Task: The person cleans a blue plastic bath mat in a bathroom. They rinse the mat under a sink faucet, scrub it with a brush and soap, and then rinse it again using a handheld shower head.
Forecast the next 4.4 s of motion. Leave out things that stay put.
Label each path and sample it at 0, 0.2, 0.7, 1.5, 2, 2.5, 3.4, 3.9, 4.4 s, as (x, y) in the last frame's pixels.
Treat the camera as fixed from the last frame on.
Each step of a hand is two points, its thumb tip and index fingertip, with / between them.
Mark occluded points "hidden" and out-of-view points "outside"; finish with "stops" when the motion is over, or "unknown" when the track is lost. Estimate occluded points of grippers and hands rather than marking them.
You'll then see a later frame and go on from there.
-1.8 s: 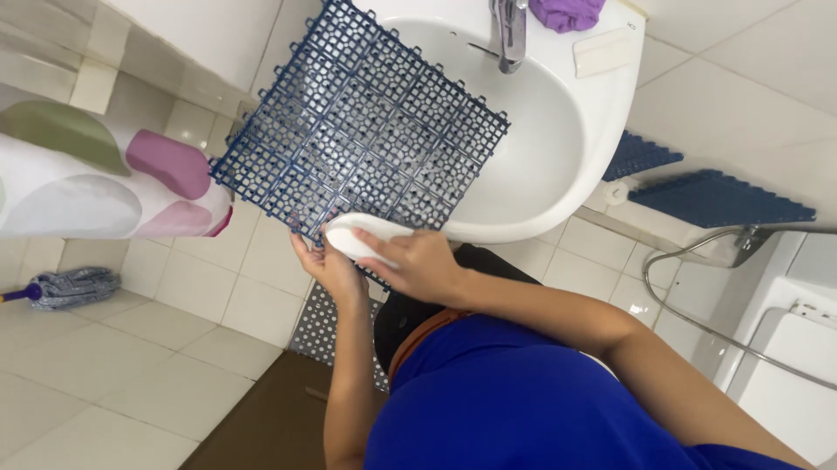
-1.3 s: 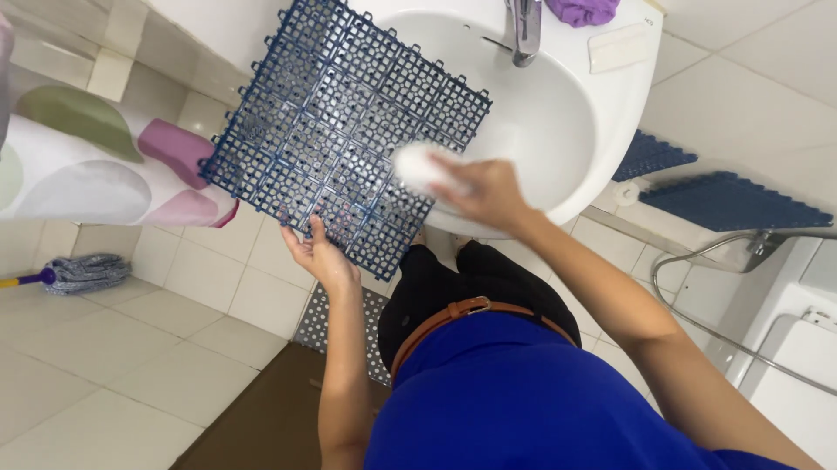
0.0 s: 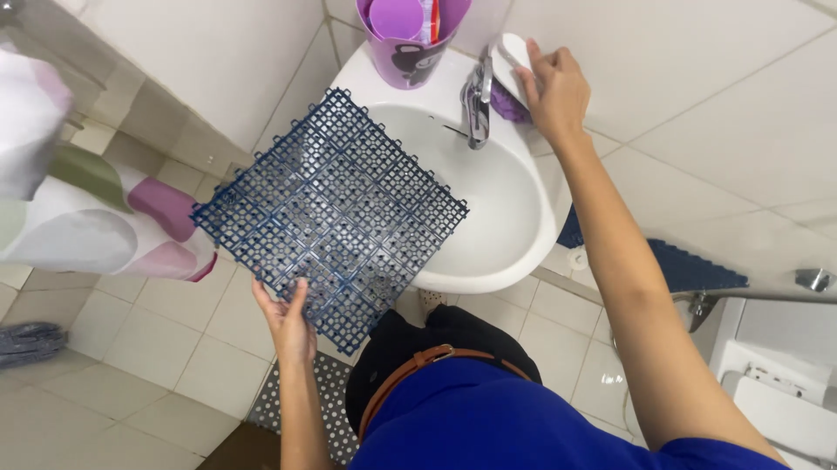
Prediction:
blue plastic grid bath mat: (332, 219) (336, 212) (377, 235) (405, 234) (406, 233) (416, 238) (375, 233) (393, 229) (396, 228)
white scrub brush: (519, 68) (514, 61) (541, 78) (541, 78) (541, 78) (541, 78) (541, 78) (541, 78) (536, 64)
left hand: (304, 282)/(258, 264) (323, 283)/(265, 261) (332, 287)/(293, 243) (352, 274)/(319, 224) (353, 274)/(320, 227) (354, 275)/(327, 227) (325, 279)/(289, 235) (345, 276)/(310, 234) (351, 279)/(314, 237)
right hand: (518, 71)/(531, 42) (511, 68)/(523, 39) (497, 87)/(505, 70) (478, 130)/(458, 139) (457, 134)/(451, 147) (470, 173)/(487, 156) (475, 144)/(472, 149) (530, 94)/(532, 89) (526, 71)/(533, 71)

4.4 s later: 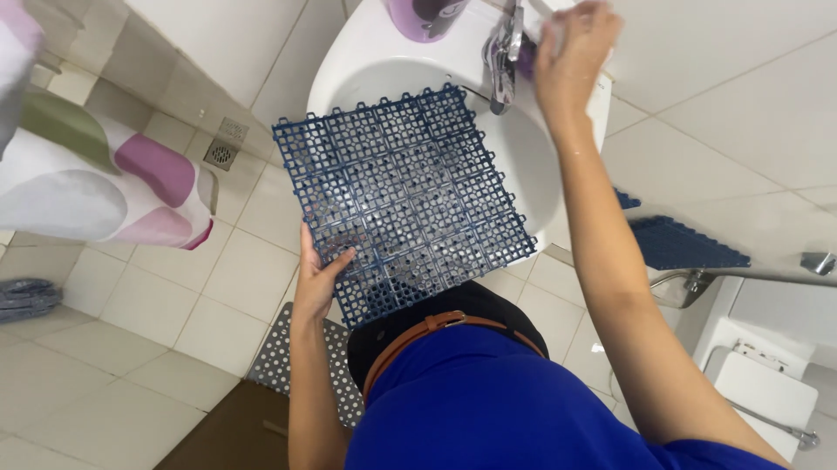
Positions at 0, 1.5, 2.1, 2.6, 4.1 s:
blue plastic grid bath mat: (400, 201) (343, 228) (353, 229) (367, 216) (386, 174)
white scrub brush: (562, 20) (397, 121) (394, 129) (340, 129) (439, 168)
left hand: (353, 254)/(313, 210) (301, 284)/(264, 255) (313, 276)/(280, 246) (325, 264)/(289, 231) (344, 241)/(305, 214)
right hand: (545, 30)/(552, 29) (408, 122)/(419, 103) (405, 119)/(418, 108) (360, 132)/(368, 107) (452, 180)/(463, 154)

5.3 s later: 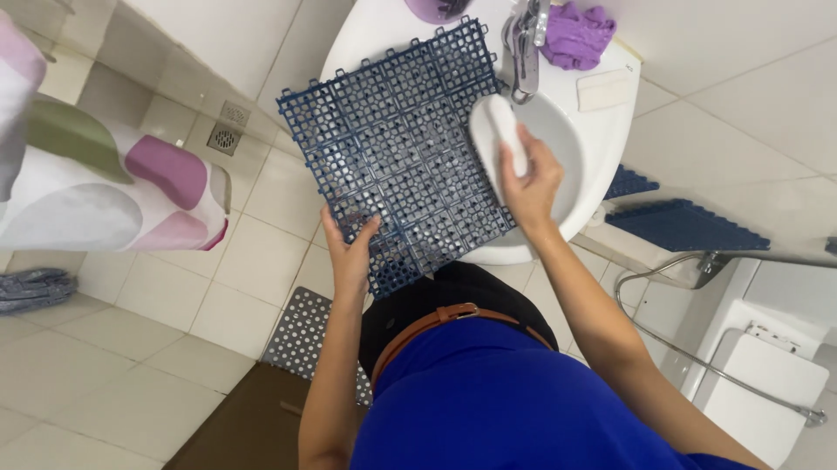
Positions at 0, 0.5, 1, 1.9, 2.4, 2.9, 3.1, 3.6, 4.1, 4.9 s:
blue plastic grid bath mat: (408, 154) (420, 148) (417, 146) (422, 159) (417, 155) (417, 157) (414, 152) (406, 152) (370, 162) (357, 181)
white scrub brush: (498, 144) (419, 183) (415, 184) (369, 218) (399, 257) (425, 238) (404, 267) (427, 233) (409, 214) (420, 164)
left hand: (372, 219)/(335, 197) (313, 219)/(330, 194) (392, 285)/(370, 245) (389, 286)/(372, 253) (357, 263)/(366, 247) (354, 254)/(370, 254) (346, 258)/(359, 251) (356, 224)/(350, 216) (326, 246)/(319, 236) (316, 259)/(309, 247)
right hand: (502, 148)/(515, 129) (420, 198)/(426, 169) (425, 187)/(431, 162) (379, 223)/(372, 193) (412, 266)/(405, 238) (434, 257)/(427, 230) (423, 273)/(411, 247) (441, 242)/(438, 215) (426, 218)/(430, 191) (427, 177)/(436, 153)

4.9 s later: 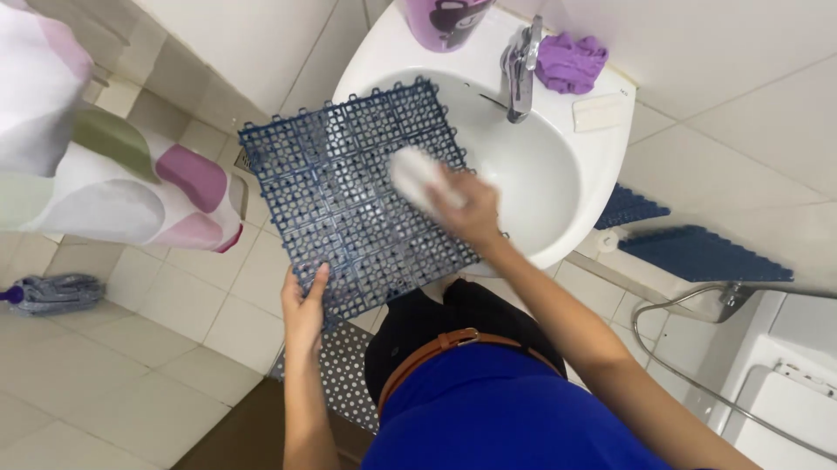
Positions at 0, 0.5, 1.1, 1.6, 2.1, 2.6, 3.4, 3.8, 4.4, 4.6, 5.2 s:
blue plastic grid bath mat: (366, 198) (258, 193) (392, 194) (391, 197) (396, 202) (402, 201) stops
white scrub brush: (425, 183) (560, 165) (600, 167) (470, 196) (453, 167) (412, 185) (343, 280) (310, 261) (376, 242) (389, 259) (390, 252)
left hand: (324, 270)/(319, 259) (230, 326)/(200, 317) (394, 295)/(407, 266) (385, 292)/(336, 261) (381, 303)/(347, 272) (379, 297)/(348, 268) (377, 297)/(346, 272) (377, 297)/(351, 271) (331, 283)/(351, 257) (306, 289)/(348, 258) (285, 293)/(320, 249)
right hand: (432, 195)/(441, 173) (585, 156)/(592, 142) (633, 158)/(632, 146) (473, 197)/(483, 179) (448, 173)/(458, 156) (412, 204)/(416, 179) (353, 280)/(330, 256) (324, 270)/(301, 243) (388, 255)/(385, 227) (403, 264)/(393, 237) (402, 266)/(388, 241)

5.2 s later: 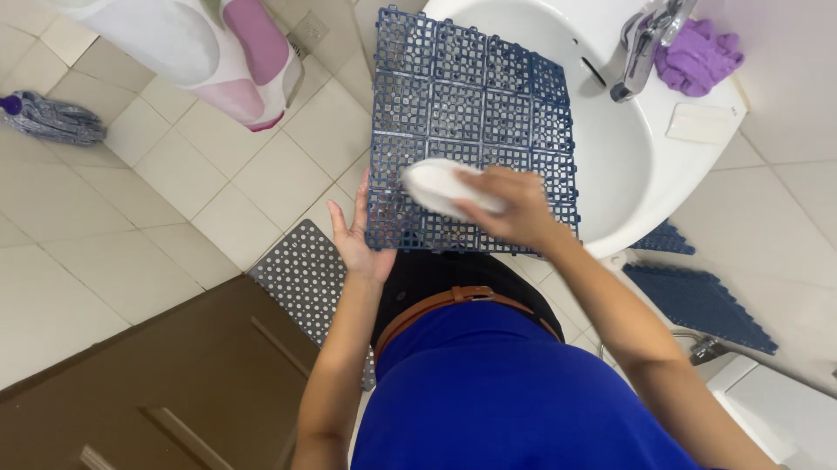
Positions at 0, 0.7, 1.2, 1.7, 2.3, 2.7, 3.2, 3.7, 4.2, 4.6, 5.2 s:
blue plastic grid bath mat: (473, 141) (479, 142) (487, 142) (488, 142) (430, 168) (399, 180) (397, 168) (427, 147) (449, 146) (547, 161) outside
white scrub brush: (451, 189) (434, 241) (456, 230) (533, 179) (499, 90) (500, 65) (489, 77) (597, 146) (561, 151) stops
left hand: (324, 201)/(370, 168) (326, 201)/(371, 168) (343, 190)/(382, 167) (414, 186)/(388, 137) (357, 221)/(326, 176) (330, 236)/(299, 191) (328, 226)/(295, 180) (346, 204)/(317, 146) (353, 208)/(335, 151) (400, 195)/(403, 140) (661, 431)/(701, 395)
right hand: (458, 208)/(454, 178) (448, 251)/(437, 222) (473, 238)/(469, 208) (535, 187)/(551, 168) (495, 102)/(513, 76) (498, 64)/(515, 46) (488, 95)/(504, 70) (590, 146)/(612, 135) (572, 170)/(564, 163) (614, 252)/(631, 243) outside

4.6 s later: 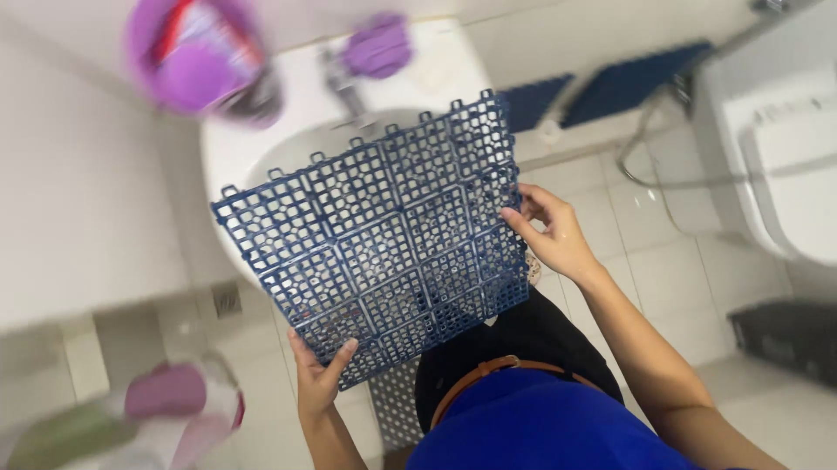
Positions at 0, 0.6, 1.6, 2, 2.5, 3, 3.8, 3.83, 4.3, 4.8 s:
blue plastic grid bath mat: (390, 238) outside outside outside outside outside (829, 188) (832, 189) (819, 189) (819, 189)
chrome handheld shower head: hidden hidden (792, 193) (773, 186) (811, 177) outside outside outside outside outside
left hand: (353, 342)/(313, 310) (692, 266)/(686, 209) (759, 232)/(789, 209) (704, 234)/(728, 215) (705, 221)/(720, 201) (741, 201)/(738, 174) (701, 206)/(714, 185) (701, 211)/(714, 190) (680, 244)/(682, 231) (686, 246)/(691, 230)
right hand: (507, 213)/(510, 190) (834, 308)/outside (736, 262)/(721, 267) (725, 190)/(730, 207) (756, 187)/(751, 192) (804, 296)/(784, 298) (779, 274)/(767, 278) (782, 274)/(768, 279) (758, 254)/(735, 266) (764, 252)/(736, 267)

